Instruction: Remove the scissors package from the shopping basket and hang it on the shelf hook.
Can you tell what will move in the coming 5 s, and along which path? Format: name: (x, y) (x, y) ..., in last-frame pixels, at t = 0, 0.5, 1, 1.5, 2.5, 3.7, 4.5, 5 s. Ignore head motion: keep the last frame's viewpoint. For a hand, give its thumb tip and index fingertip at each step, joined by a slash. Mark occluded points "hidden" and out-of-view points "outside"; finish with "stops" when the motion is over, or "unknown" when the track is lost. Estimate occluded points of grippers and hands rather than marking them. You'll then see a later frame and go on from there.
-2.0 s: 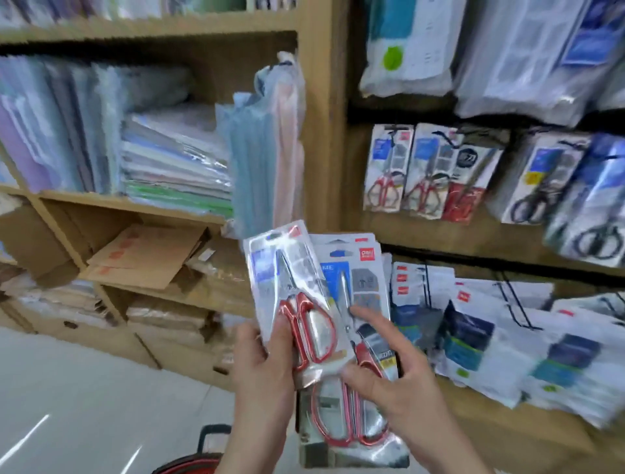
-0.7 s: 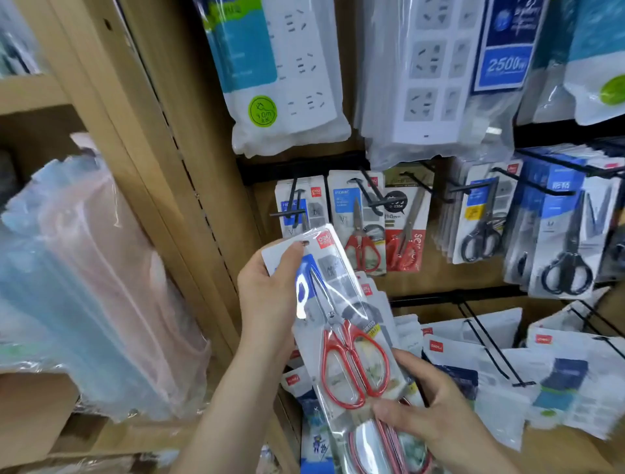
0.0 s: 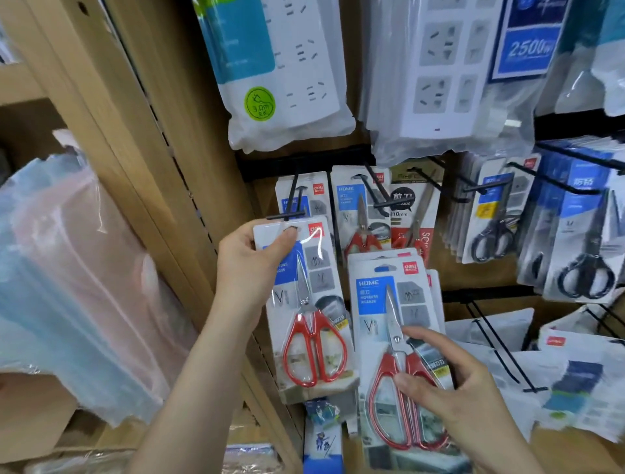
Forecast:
small red scissors package: (305, 311) (305, 258) (307, 225) stops
red scissors package: hidden hidden hidden (435, 301) (450, 353) (373, 277) (357, 215) (357, 215)
red scissors package: hidden hidden hidden (413, 287) hidden hidden (343, 307) (393, 288)
red scissors package: hidden hidden hidden (393, 281) hidden hidden (332, 297) (376, 277)
red scissors package: (400, 357) (403, 333) (405, 325) (371, 344) (367, 364) (338, 351) (310, 358) (349, 340)
left hand: (289, 223)/(283, 226) (284, 215)/(284, 211) (355, 273)/(351, 265) (372, 327)/(373, 329) (382, 355)/(393, 348) (354, 306)/(363, 330) (321, 354)/(316, 345) (356, 326)/(322, 280)
right hand: (393, 390)/(395, 341) (397, 368)/(403, 314) (392, 345)/(418, 277) (440, 327)/(429, 290) (482, 337)/(466, 326) (406, 298)/(399, 317) (389, 266)/(402, 264) (405, 324)/(384, 321)

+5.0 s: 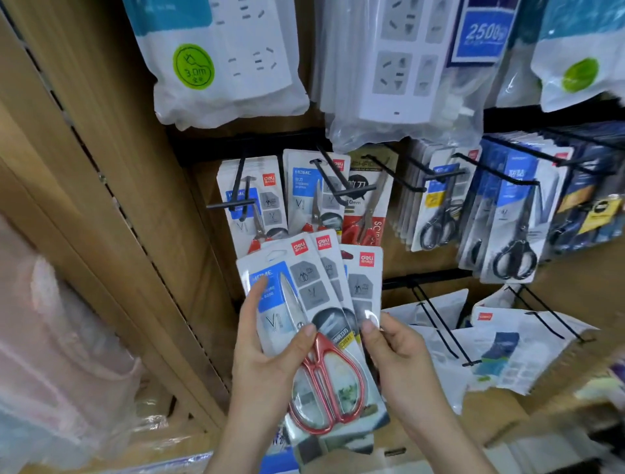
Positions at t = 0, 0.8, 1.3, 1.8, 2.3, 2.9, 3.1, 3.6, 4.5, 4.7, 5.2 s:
red scissors package: (363, 291) (382, 310) (359, 304) (333, 285) (317, 227) (308, 207) (315, 175) stops
red scissors package: (334, 272) (350, 298) (324, 308) (303, 316) (286, 323) (309, 293) (321, 278) (355, 302) (359, 292) (356, 299) (343, 287)
red scissors package: (308, 342) (312, 359) (285, 381) (298, 391) (259, 369) (276, 343) (285, 332) (290, 315) (303, 363) (304, 380) (300, 389)
left hand: (315, 326)/(276, 277) (314, 348)/(315, 324) (298, 372)/(307, 364) (309, 355)/(320, 350) (274, 354)/(273, 344) (289, 337)/(281, 311) (294, 320)/(283, 288) (294, 298)/(250, 247) (326, 334)/(337, 342) (332, 361)/(338, 368) (320, 363)/(325, 375)
right hand: (364, 318)/(342, 317) (393, 317)/(382, 342) (391, 267)/(371, 275) (355, 292)/(346, 279) (339, 247)/(346, 235) (327, 209)/(328, 193) (332, 216)/(347, 185) (370, 267)/(354, 279) (388, 233)/(367, 256) (383, 242)/(364, 264) (368, 229)/(365, 262)

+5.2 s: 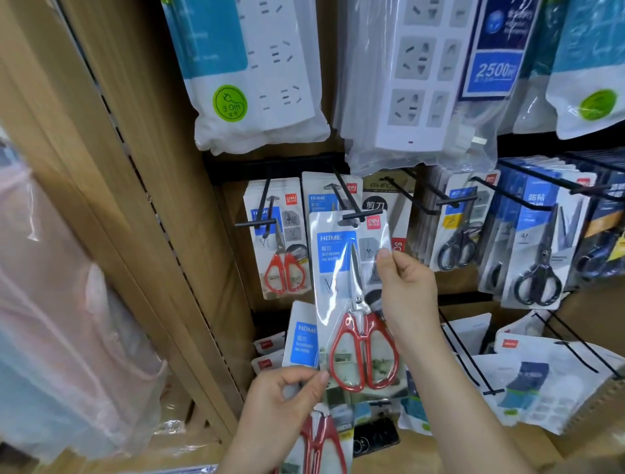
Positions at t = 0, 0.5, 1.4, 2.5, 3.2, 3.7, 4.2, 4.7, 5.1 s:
red scissors package: (355, 303) (340, 259) (332, 185) (332, 185) (332, 185) hidden hidden hidden hidden
red scissors package: (312, 401) (300, 373) (314, 342) (356, 300) (349, 265) (338, 247) (338, 234) (338, 234) hidden
left hand: (333, 376)/(337, 389) (307, 350)/(306, 331) (297, 315)/(294, 305) (335, 214)/(339, 203) (323, 307)/(336, 312) (291, 314)/(298, 305) (269, 354)/(279, 348) outside outside
right hand: (383, 248)/(379, 280) (369, 271)/(365, 292) (348, 363)/(328, 366) (398, 338)/(374, 372) (385, 316)/(375, 316) (372, 282)/(360, 290) (371, 281)/(372, 272) (320, 395)/(313, 407) outside

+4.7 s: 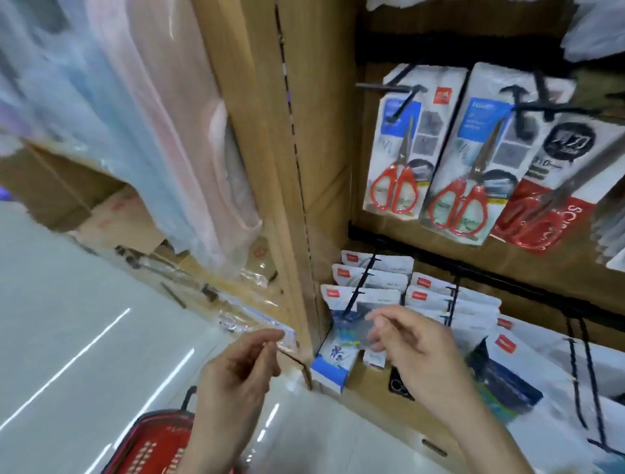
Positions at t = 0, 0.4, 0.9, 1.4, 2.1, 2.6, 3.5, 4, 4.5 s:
left hand: (271, 347)/(286, 344) outside outside outside outside outside outside outside outside
right hand: (375, 320)/(363, 325) (196, 457)/outside outside outside outside outside outside outside outside

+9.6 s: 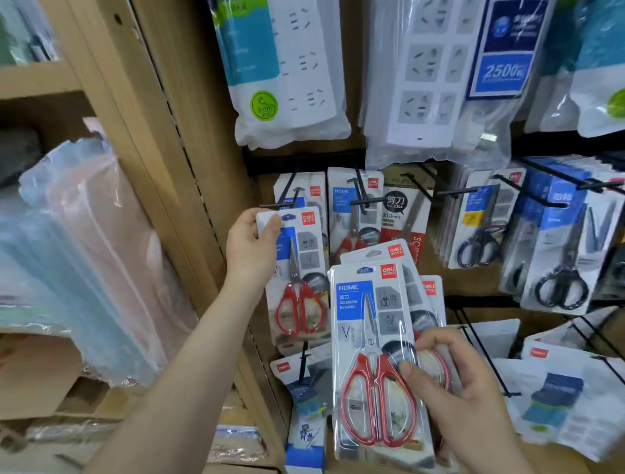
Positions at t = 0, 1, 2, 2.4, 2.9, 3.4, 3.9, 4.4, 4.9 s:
small red scissors package: (296, 277) (305, 195) (305, 195) (305, 195) (305, 195) hidden hidden hidden hidden
small red scissors package: (377, 357) (366, 332) (281, 290) (287, 290) (298, 265) (305, 228) (293, 219) stops
small red scissors package: (436, 332) (426, 323) (416, 360) (411, 357) (419, 340) (399, 340) (372, 328) (369, 320) (299, 279)
bunch of red scissors packages: (412, 303) (407, 299) (378, 318) (379, 317) (385, 301) (371, 304) (328, 311) (274, 337) (267, 369)
left hand: (274, 213)/(273, 214) (359, 318)/(342, 304) (273, 274)/(262, 228) (284, 269)/(280, 223) (286, 252)/(272, 221) (290, 240)/(285, 219) (329, 310)/(303, 283) (274, 337)/(286, 311) (288, 345)/(296, 344)
right hand: (395, 370)/(410, 355) (386, 347)/(411, 296) (405, 335)/(396, 310) (399, 331)/(392, 309) (408, 316)/(421, 274) (392, 318)/(398, 288) (382, 310)/(388, 275) (388, 303)/(380, 298) (314, 258)/(308, 271)

